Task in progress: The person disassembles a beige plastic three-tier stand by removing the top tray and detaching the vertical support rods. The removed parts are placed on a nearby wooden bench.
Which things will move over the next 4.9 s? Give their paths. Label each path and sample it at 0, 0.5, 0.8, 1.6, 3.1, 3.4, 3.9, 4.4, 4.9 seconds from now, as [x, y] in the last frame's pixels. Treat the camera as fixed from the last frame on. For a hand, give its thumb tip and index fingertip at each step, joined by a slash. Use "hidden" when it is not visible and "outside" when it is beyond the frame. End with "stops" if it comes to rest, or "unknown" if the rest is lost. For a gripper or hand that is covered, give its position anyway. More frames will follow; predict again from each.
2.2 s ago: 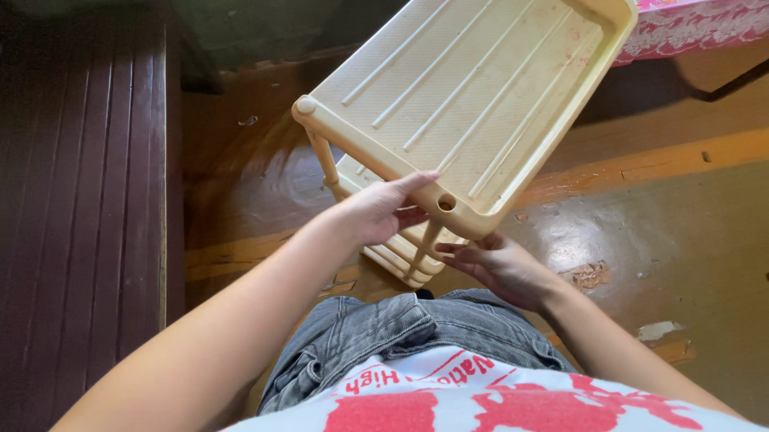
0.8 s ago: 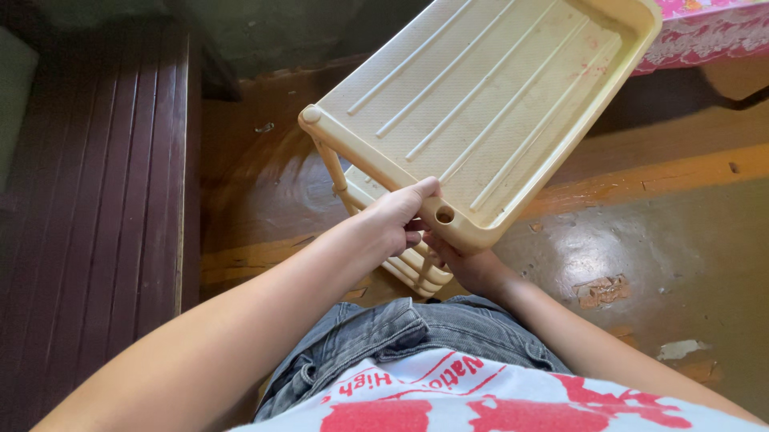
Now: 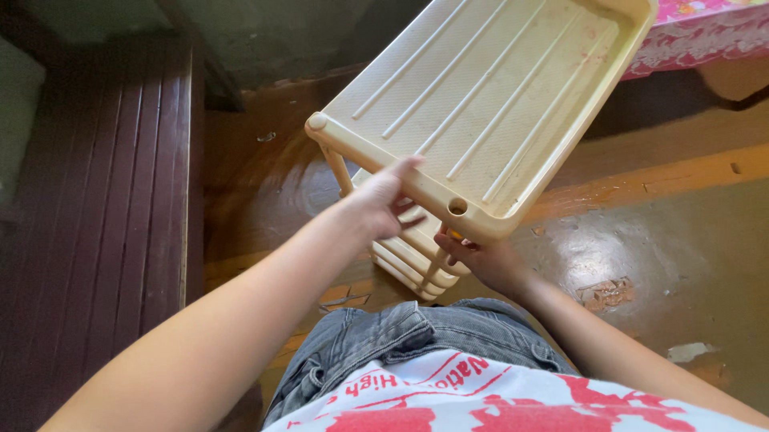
beige plastic tray: [487, 102] [484, 85] [464, 83] [534, 89] [538, 100] [530, 99] [547, 66] [504, 54] [479, 74]
beige tiered plastic stand: [408, 254] [406, 234] [391, 234] [451, 235] [434, 253] [432, 250] [454, 217] [444, 243] [444, 243]
beige plastic support rod: [338, 169] [342, 177] [331, 169] [412, 209] [408, 219] [405, 212] [400, 203] [400, 209] [392, 224]
beige plastic support rod: [440, 256] [444, 240] [444, 240] [566, 223] [566, 232] stops
left hand: [421, 162]/[415, 175] [318, 121]/[341, 135] [325, 138]/[319, 125] [429, 193]/[434, 167] [440, 208]/[446, 201] [444, 214]/[450, 211] [430, 200]/[422, 213] [412, 212]/[425, 192] [409, 95]/[414, 97]
right hand: [439, 241]/[440, 234] [525, 188]/[516, 202] [485, 217]/[476, 211] [589, 209]/[575, 218] [470, 175]/[454, 183] [458, 188]/[450, 194] [484, 109]/[473, 99] [499, 107]/[481, 112] [462, 158]/[455, 160]

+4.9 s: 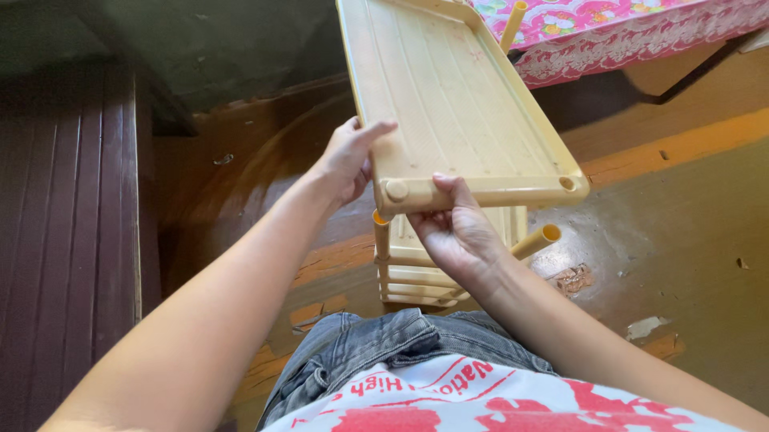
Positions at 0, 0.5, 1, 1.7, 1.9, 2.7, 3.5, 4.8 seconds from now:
beige plastic tray: [451, 98] [412, 88] [342, 98] [238, 90] [216, 111] [165, 218] [161, 250] [144, 320]
left hand: [389, 120]/[393, 121] [339, 140]/[339, 120] [220, 161]/[252, 162] [82, 221]/[171, 163] [134, 172]/[158, 169] [140, 319]/[145, 317] [175, 392]/[184, 392] [154, 411]/[170, 415]
right hand: [442, 175]/[435, 177] [523, 151]/[507, 168] [451, 89]/[442, 93] [311, 78]/[311, 79] [274, 96]/[271, 92] [205, 119]/[212, 135] [203, 193]/[213, 207] [202, 267]/[214, 276]

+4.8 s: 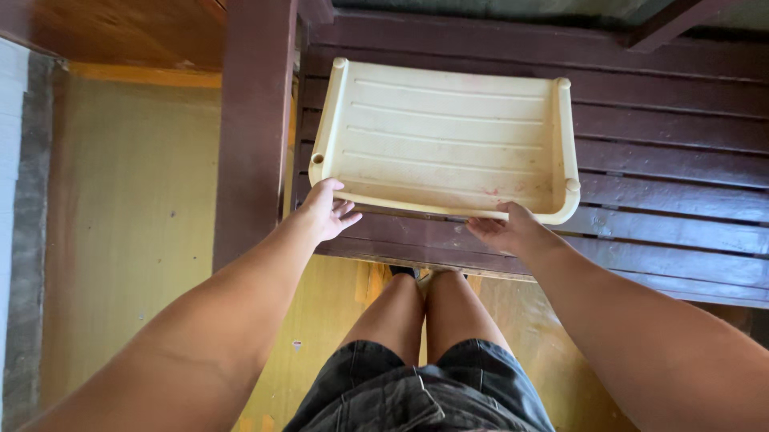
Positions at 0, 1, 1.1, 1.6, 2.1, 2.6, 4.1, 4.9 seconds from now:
beige plastic tray: [445, 140] outside stops
left hand: [342, 186]/[338, 191] [389, 180]/[403, 181] [412, 159]/[435, 165] unknown
right hand: [498, 206]/[485, 214] [509, 197]/[494, 183] [549, 183]/[527, 163] unknown

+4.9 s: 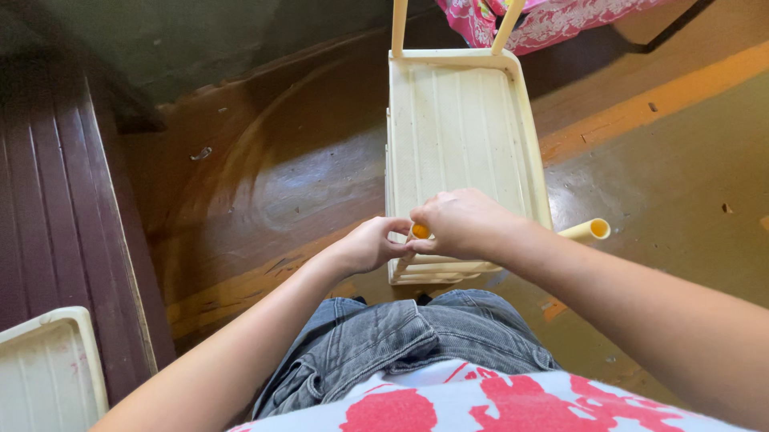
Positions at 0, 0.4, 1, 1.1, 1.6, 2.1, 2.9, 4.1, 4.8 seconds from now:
beige tiered plastic stand: [459, 156] [468, 151] [463, 153] [464, 152] [464, 151] [473, 144] stops
beige plastic support rod: [415, 240] [414, 235] [411, 236] [413, 235] [412, 224] [384, 188] [80, 286] outside [36, 197]
left hand: [411, 249]/[418, 239] [402, 239]/[409, 234] [400, 237]/[409, 230] [396, 240]/[408, 230] [395, 233]/[404, 229] [301, 213]/[312, 230] outside outside [37, 257]/[47, 265]
right hand: [409, 252]/[427, 230] [403, 236]/[439, 226] [406, 242]/[428, 218] [403, 240]/[428, 219] [408, 197]/[433, 199] [456, 139]/[458, 164] [183, 178]/[182, 194] outside [36, 137]/[46, 138]

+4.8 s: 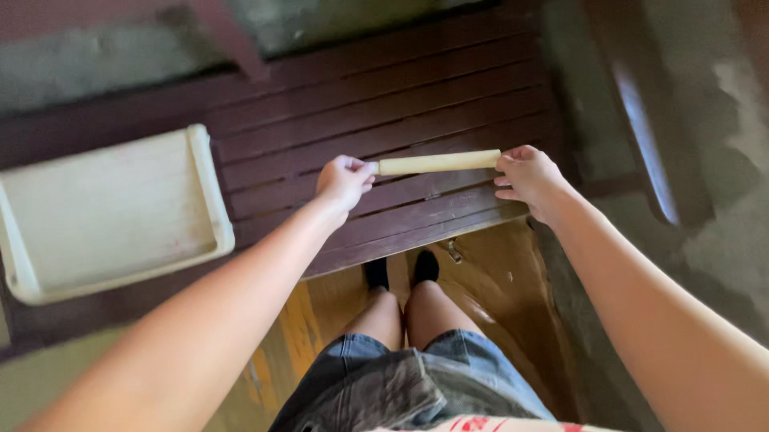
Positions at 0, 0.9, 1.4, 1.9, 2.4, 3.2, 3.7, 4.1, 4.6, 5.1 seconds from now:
beige plastic support rod: [436, 162] [396, 134] [397, 133] [426, 152] [426, 152] [426, 152] [426, 152] [426, 152] hidden hidden
left hand: [375, 166]/[368, 169] [355, 142]/[356, 144] [349, 139]/[347, 142] [357, 117]/[378, 112] [493, 33]/[537, 36] outside outside outside outside outside
right hand: [501, 160]/[501, 160] [439, 132]/[433, 130] [444, 114]/[439, 109] [497, 110]/[468, 86] outside/[708, 53] outside outside outside unknown

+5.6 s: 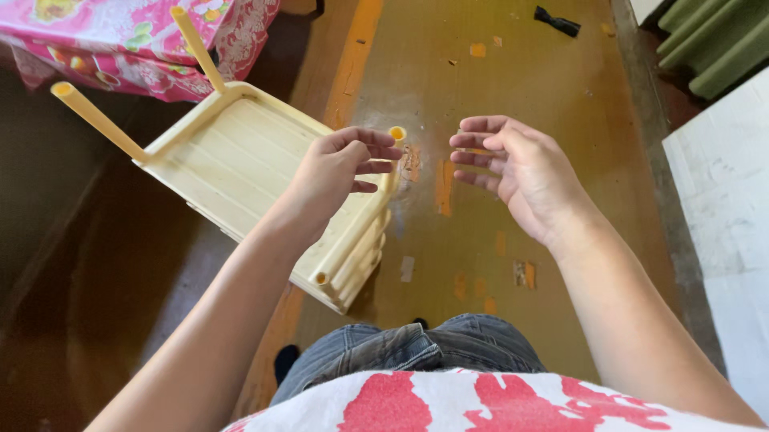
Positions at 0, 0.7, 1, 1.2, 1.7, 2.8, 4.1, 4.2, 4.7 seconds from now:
beige tiered plastic stand: [270, 186] [270, 186] [291, 186] [293, 184] [308, 180] [314, 169] [300, 178] stops
beige plastic support rod: [394, 150] [394, 150] [407, 157] [411, 157] [421, 147] [417, 144] [396, 126] [387, 131] [309, 188]
left hand: [362, 150]/[389, 145] [380, 139]/[380, 136] [389, 149]/[385, 145] [389, 148]/[395, 148] [396, 151]/[403, 150] [404, 155]/[412, 157] [345, 177]/[366, 196] [333, 182]/[356, 201] [259, 294]/[290, 295]
right hand: [489, 138]/[466, 130] [396, 140]/[416, 126] [393, 158]/[417, 146] [396, 156]/[411, 150] [419, 155]/[412, 145] [410, 151]/[425, 136] [417, 63]/[434, 85] [407, 69]/[421, 92] [315, 101]/[319, 113]

